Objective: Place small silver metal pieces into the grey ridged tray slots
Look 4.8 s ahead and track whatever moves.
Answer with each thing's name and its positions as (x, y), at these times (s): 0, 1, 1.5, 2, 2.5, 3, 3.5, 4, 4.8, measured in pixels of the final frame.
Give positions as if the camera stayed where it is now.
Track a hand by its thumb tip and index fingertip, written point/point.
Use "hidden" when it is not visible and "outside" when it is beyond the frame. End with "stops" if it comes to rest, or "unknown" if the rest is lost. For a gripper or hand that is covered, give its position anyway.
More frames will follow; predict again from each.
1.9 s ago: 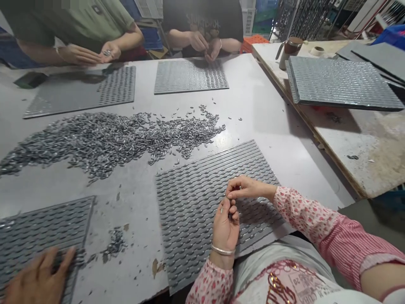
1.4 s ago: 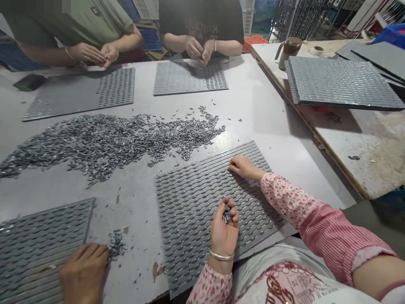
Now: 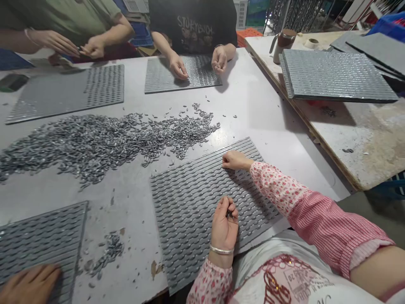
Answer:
handful of small silver metal pieces: (228, 214) (226, 211) (231, 211) (230, 209) (229, 208) (232, 210) (231, 207) (233, 209) (233, 206)
left hand: (226, 199)/(227, 198) (224, 200)/(225, 195) (230, 200)/(228, 196) (227, 197)/(227, 193) (228, 198)/(229, 192) (229, 195)/(230, 194) (231, 198)/(233, 192) stops
right hand: (224, 166)/(225, 165) (234, 160)/(231, 161) (229, 163)/(229, 165) (230, 194)/(229, 192) (235, 159)/(236, 160) (233, 173)/(233, 173) (241, 162)/(239, 163) (241, 157)/(240, 158) (247, 155)/(244, 156)

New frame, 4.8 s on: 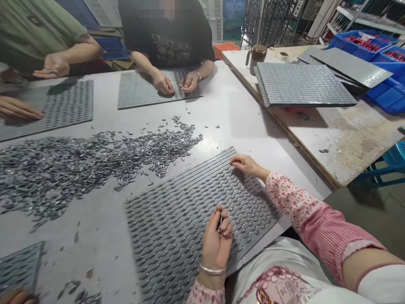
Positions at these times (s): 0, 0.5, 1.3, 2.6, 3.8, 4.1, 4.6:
right hand: (232, 165)/(230, 166) (232, 164)/(232, 166) (232, 165)/(231, 165) (233, 167)/(233, 169) (238, 162)/(238, 164) (241, 158)/(243, 160) (222, 205)/(221, 202)

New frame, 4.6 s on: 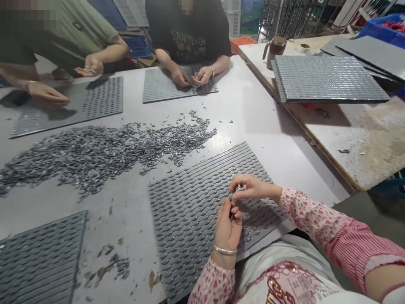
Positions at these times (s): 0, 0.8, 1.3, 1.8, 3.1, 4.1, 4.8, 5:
handful of small silver metal pieces: (232, 215) (218, 218) (215, 217) (218, 217) (221, 213) (223, 217) (223, 215) (222, 209)
left hand: (227, 200)/(230, 200) (216, 211)/(214, 205) (212, 207)/(212, 205) (214, 207)/(215, 201) (218, 206)/(219, 199) (220, 205)/(220, 201) (220, 201)/(222, 201) (218, 201)/(221, 196)
right hand: (234, 195)/(233, 192) (209, 174)/(208, 175) (207, 183)/(208, 183) (217, 169)/(214, 171) (220, 167)/(218, 167) (220, 168)/(220, 169) (221, 201)/(221, 200) (221, 183)/(223, 184)

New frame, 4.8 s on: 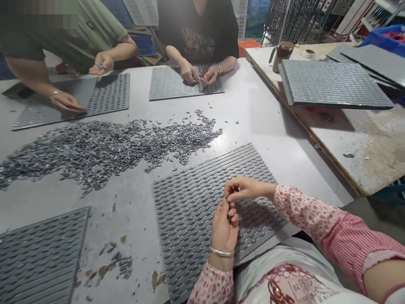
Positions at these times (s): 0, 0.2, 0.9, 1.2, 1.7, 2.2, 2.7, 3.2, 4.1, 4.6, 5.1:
handful of small silver metal pieces: (229, 215) (228, 209) (230, 215) (230, 213) (229, 211) (231, 214) (232, 214) (234, 205) (234, 211) (235, 209) (238, 211)
left hand: (226, 200)/(228, 200) (224, 201)/(227, 196) (226, 202)/(228, 200) (225, 200)/(227, 199) (227, 203)/(230, 197) (229, 203)/(229, 198) (229, 201)/(230, 199) (231, 202)/(232, 194) (232, 200)/(232, 198) (233, 201)/(235, 195) (237, 201)/(236, 195)
right hand: (229, 201)/(228, 200) (228, 182)/(229, 183) (230, 163)/(230, 164) (229, 200)/(228, 197) (237, 161)/(238, 162) (237, 162)/(238, 161) (236, 163)/(237, 163) (240, 164)/(241, 166) (238, 198)/(235, 194) (248, 155)/(248, 157) (245, 160)/(246, 161)

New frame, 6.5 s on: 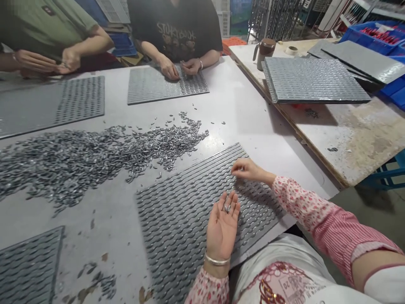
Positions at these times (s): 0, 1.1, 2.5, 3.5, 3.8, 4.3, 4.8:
handful of small silver metal pieces: (227, 209) (226, 210) (204, 217) hidden hidden hidden hidden
left hand: (217, 202)/(225, 193) (225, 209)/(224, 201) (197, 215)/(202, 203) (116, 257)/(112, 255) (120, 261)/(115, 259) stops
right hand: (233, 174)/(232, 175) (244, 153)/(244, 153) (207, 225)/(211, 215) (189, 176)/(192, 176) (189, 176)/(192, 176) (192, 176)/(195, 176) (190, 179)/(192, 178)

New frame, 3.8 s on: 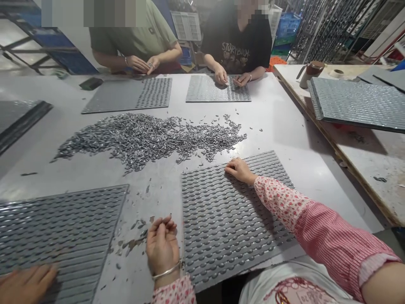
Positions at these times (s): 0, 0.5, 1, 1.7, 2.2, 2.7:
left hand: (166, 223)/(162, 220) (165, 223)/(162, 220) (165, 223)/(162, 220) (165, 223)/(162, 220) (167, 223)/(164, 220) (184, 239)/(179, 235)
right hand: (225, 169)/(226, 170) (227, 170)/(229, 171) (225, 172)/(227, 172) (226, 172)/(227, 172) (226, 166)/(228, 165) (296, 166)/(293, 169)

